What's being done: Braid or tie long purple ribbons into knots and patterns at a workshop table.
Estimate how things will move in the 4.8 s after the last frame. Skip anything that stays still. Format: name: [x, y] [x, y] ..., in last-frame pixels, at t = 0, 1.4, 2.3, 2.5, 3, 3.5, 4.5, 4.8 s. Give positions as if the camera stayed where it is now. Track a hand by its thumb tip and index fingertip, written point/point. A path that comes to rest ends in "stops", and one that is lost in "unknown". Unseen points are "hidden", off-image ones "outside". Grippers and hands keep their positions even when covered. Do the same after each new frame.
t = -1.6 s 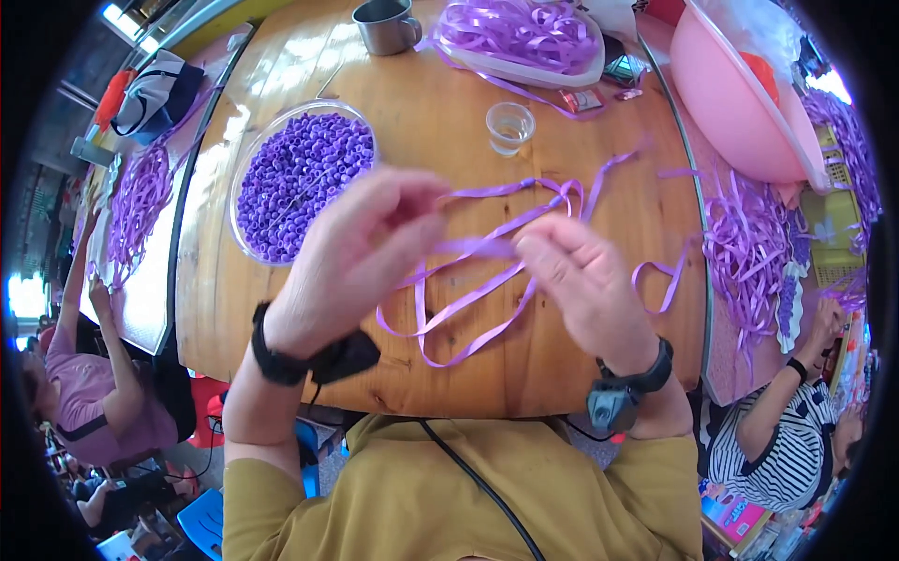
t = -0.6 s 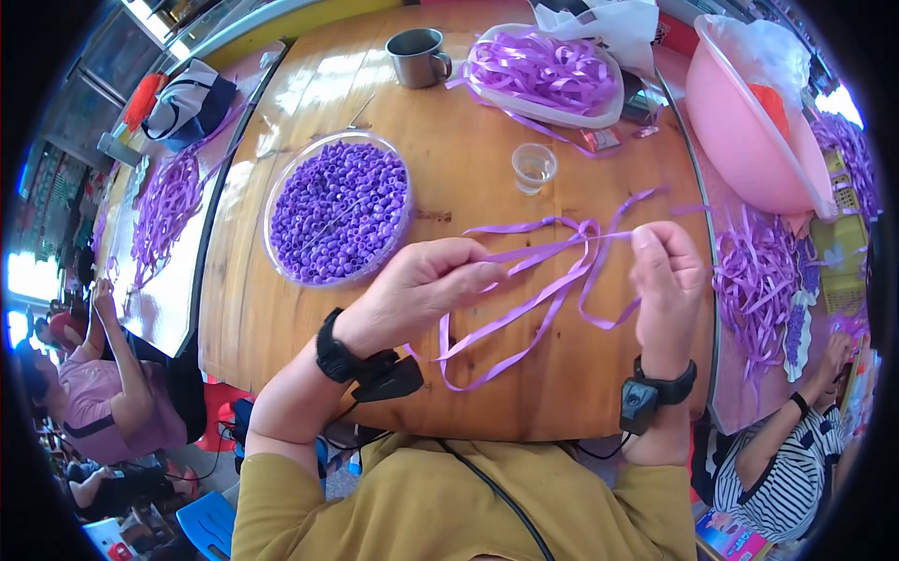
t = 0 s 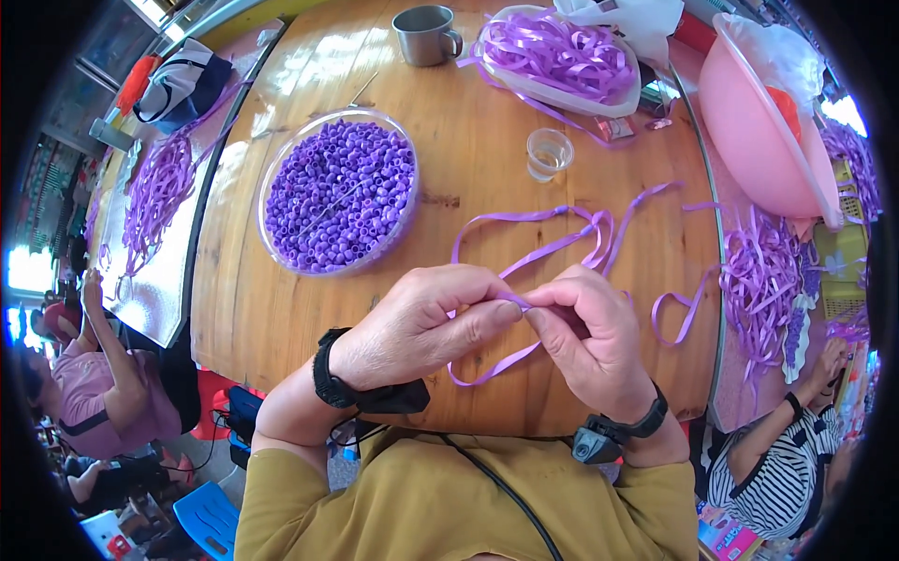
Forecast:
purple ribbon with bead clasps: [597, 266] [601, 274] [594, 283] [596, 277] [590, 272] [593, 272] [586, 289] [592, 283]
left hand: [507, 312]/[512, 315] [506, 328]/[510, 327] [506, 333]/[508, 322] [510, 338]/[507, 325] [508, 337]/[520, 327] [507, 332]/[516, 325] [493, 313]/[503, 309] [482, 301]/[490, 299]
right hand: [535, 316]/[532, 294] [525, 325]/[523, 298] [531, 327]/[528, 317] [529, 330]/[535, 323] [538, 331]/[541, 322] [537, 326]/[542, 315] [521, 325]/[515, 312] [526, 321]/[521, 311]

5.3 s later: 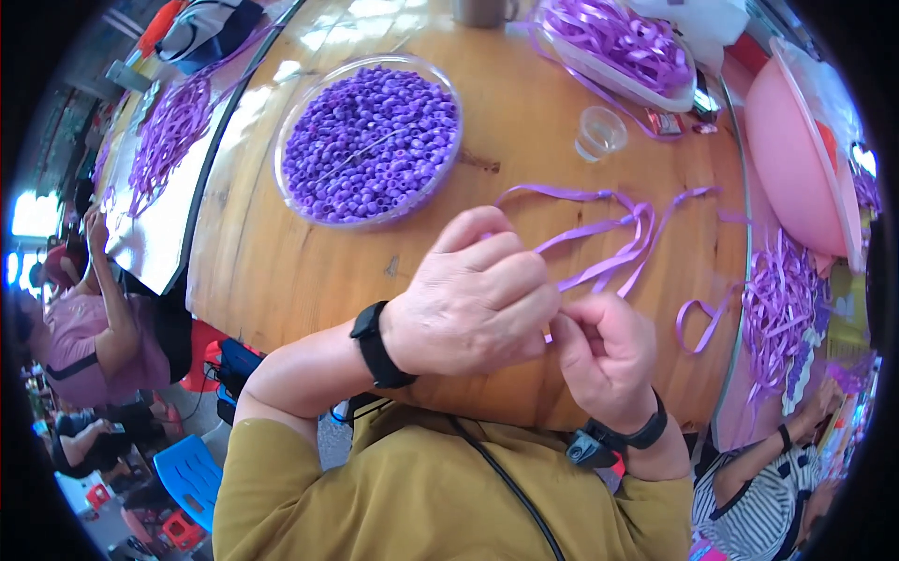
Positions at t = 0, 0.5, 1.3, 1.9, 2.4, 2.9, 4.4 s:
purple ribbon with bead clasps: [628, 285] [625, 385] [590, 326] [550, 324] [559, 309] [611, 343] [617, 363]
left hand: [529, 317]/[545, 295] [559, 409]/[596, 349] [413, 314]/[421, 306] [342, 323]/[360, 295] [354, 297]/[366, 252] [462, 336]/[478, 320] [452, 350]/[462, 320]
right hand: [559, 317]/[562, 316] [742, 304]/[714, 304] [838, 318]/[832, 314] [832, 321]/[828, 315] [820, 308]/[813, 303] [503, 345]/[487, 282] [493, 345]/[488, 333]

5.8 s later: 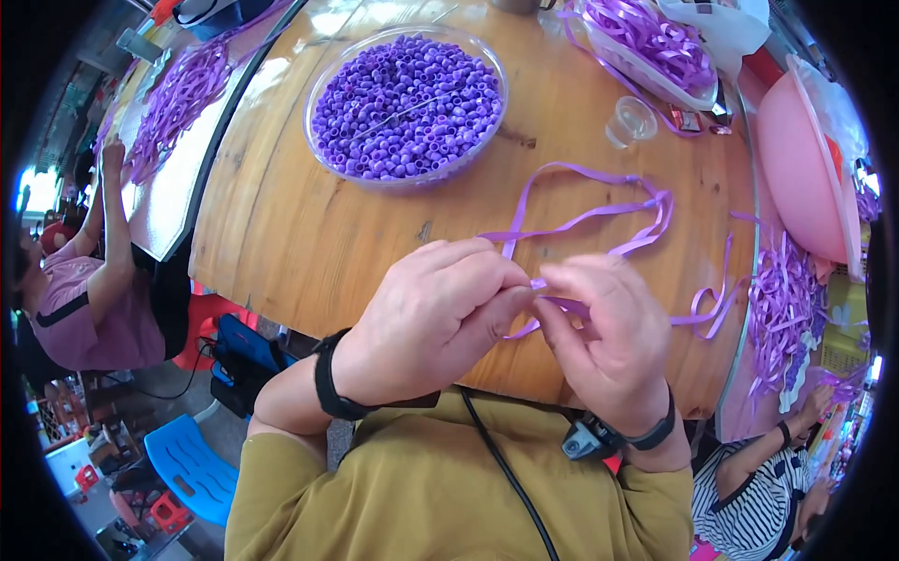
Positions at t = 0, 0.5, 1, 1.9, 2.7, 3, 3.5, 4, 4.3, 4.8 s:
purple ribbon with bead clasps: [677, 321] [677, 316] [677, 307] [686, 296] [673, 296] [670, 300] [668, 302] [670, 307] [673, 310] [578, 345]
left hand: [516, 292]/[512, 288] [537, 297]/[532, 293] [537, 289]/[540, 285] [551, 267]/[553, 261] [532, 290]/[540, 287] [515, 286]/[526, 284] [501, 279]/[516, 274] [502, 271]/[522, 253] [503, 276]/[533, 271] [424, 253]/[442, 248]
right hand: [544, 297]/[545, 273] [552, 298]/[548, 276] [557, 294]/[555, 275] [580, 281]/[582, 269] [557, 293]/[564, 275] [547, 296]/[560, 283] [551, 298]/[557, 279] [552, 296]/[557, 284] [552, 295]/[554, 285] [554, 292]/[551, 254]

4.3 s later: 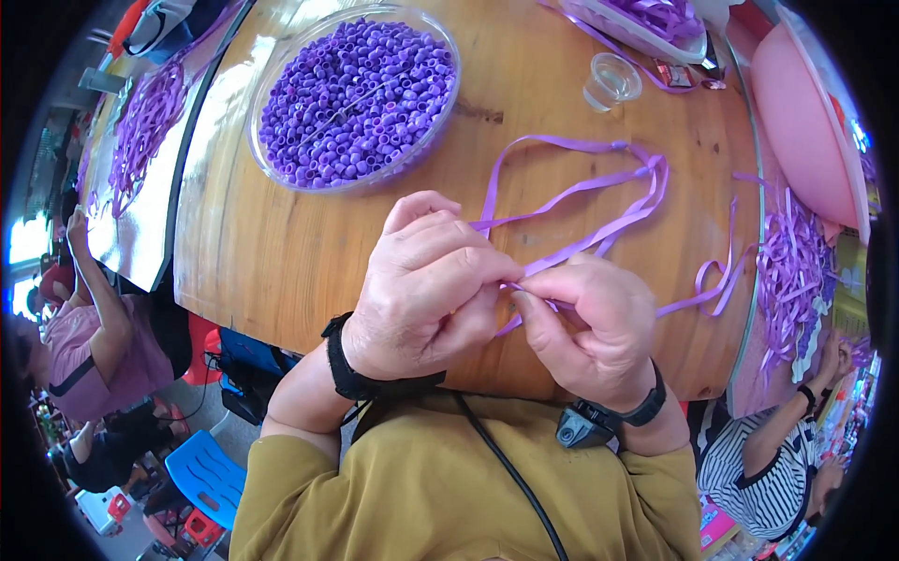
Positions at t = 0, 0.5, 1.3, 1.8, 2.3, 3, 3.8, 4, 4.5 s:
purple ribbon with bead clasps: [671, 309] [562, 352] [555, 271] [446, 226] [478, 264] [516, 329] [496, 324] [502, 319] [479, 340]
left hand: [472, 278]/[504, 271] [382, 262]/[400, 255] [447, 267]/[448, 253] [135, 256]/[145, 236] [142, 256]/[147, 247] [254, 193]/[277, 135] [529, 270]/[541, 261] [536, 269]/[547, 264] [537, 275]/[550, 258]
right hand: [530, 295]/[530, 286] [530, 294]/[525, 249] [642, 252]/[631, 229] [803, 274]/[796, 254] [813, 298]/[806, 285] [692, 310]/[644, 279] [585, 285]/[565, 294] [601, 261]/[567, 297] [594, 241]/[580, 318]

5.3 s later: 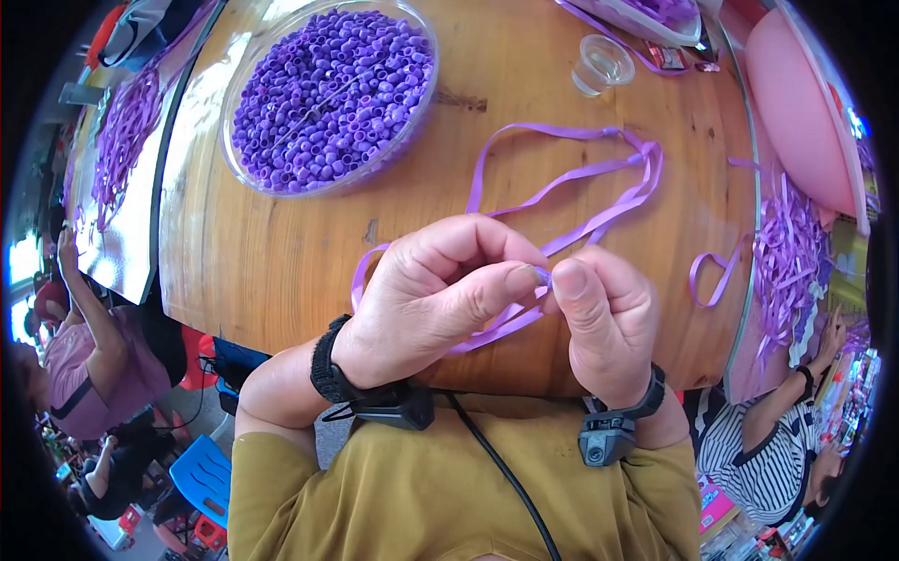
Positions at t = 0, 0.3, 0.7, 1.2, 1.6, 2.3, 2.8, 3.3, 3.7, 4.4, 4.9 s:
purple ribbon with bead clasps: [485, 337] [383, 260] [381, 265] [386, 246] [495, 334] [379, 251] [387, 251] [487, 347] [491, 354] [552, 236] [552, 236]
purple ribbon with bead clasps: [716, 271] [716, 271] [716, 271] [716, 271] [716, 271] [716, 271] [716, 271] [716, 271] [716, 271] [716, 271] [730, 321]
left hand: [534, 277]/[536, 265] [527, 294]/[528, 273] [527, 317]/[534, 297] [530, 329]/[539, 310] [508, 305]/[521, 284] [524, 328]/[540, 305] [533, 322]/[550, 292] [522, 293]/[528, 268] [526, 302]/[525, 266] [486, 235]/[494, 191] [567, 405]/[594, 318]
right hand: [560, 269]/[554, 302] [561, 273]/[547, 299] [578, 288]/[540, 323] [560, 281]/[520, 340] [570, 281]/[524, 304] [556, 306]/[523, 318] [578, 280]/[523, 310] [562, 287]/[527, 309] [587, 258]/[539, 304] [690, 280]/[732, 247] [577, 377]/[577, 371]

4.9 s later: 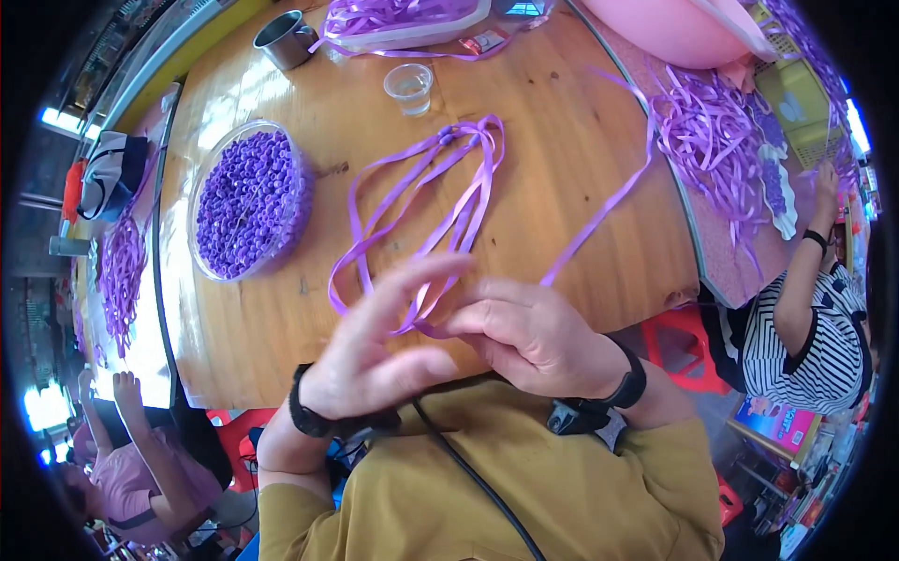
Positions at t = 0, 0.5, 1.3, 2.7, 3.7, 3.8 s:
purple ribbon with bead clasps: [604, 213] [608, 188] [637, 181] [480, 153] [489, 151] [491, 151]
left hand: [446, 353]/[445, 274] [409, 307]/[435, 305] [419, 105]/[401, 93] [368, 227]/[378, 236] [358, 210]/[386, 241] [364, 212]/[394, 246]
right hand: [473, 333]/[457, 324] [555, 267]/[545, 257] [514, 186]/[505, 175] [396, 234]/[384, 209] [412, 238]/[407, 228] [414, 237]/[407, 229]

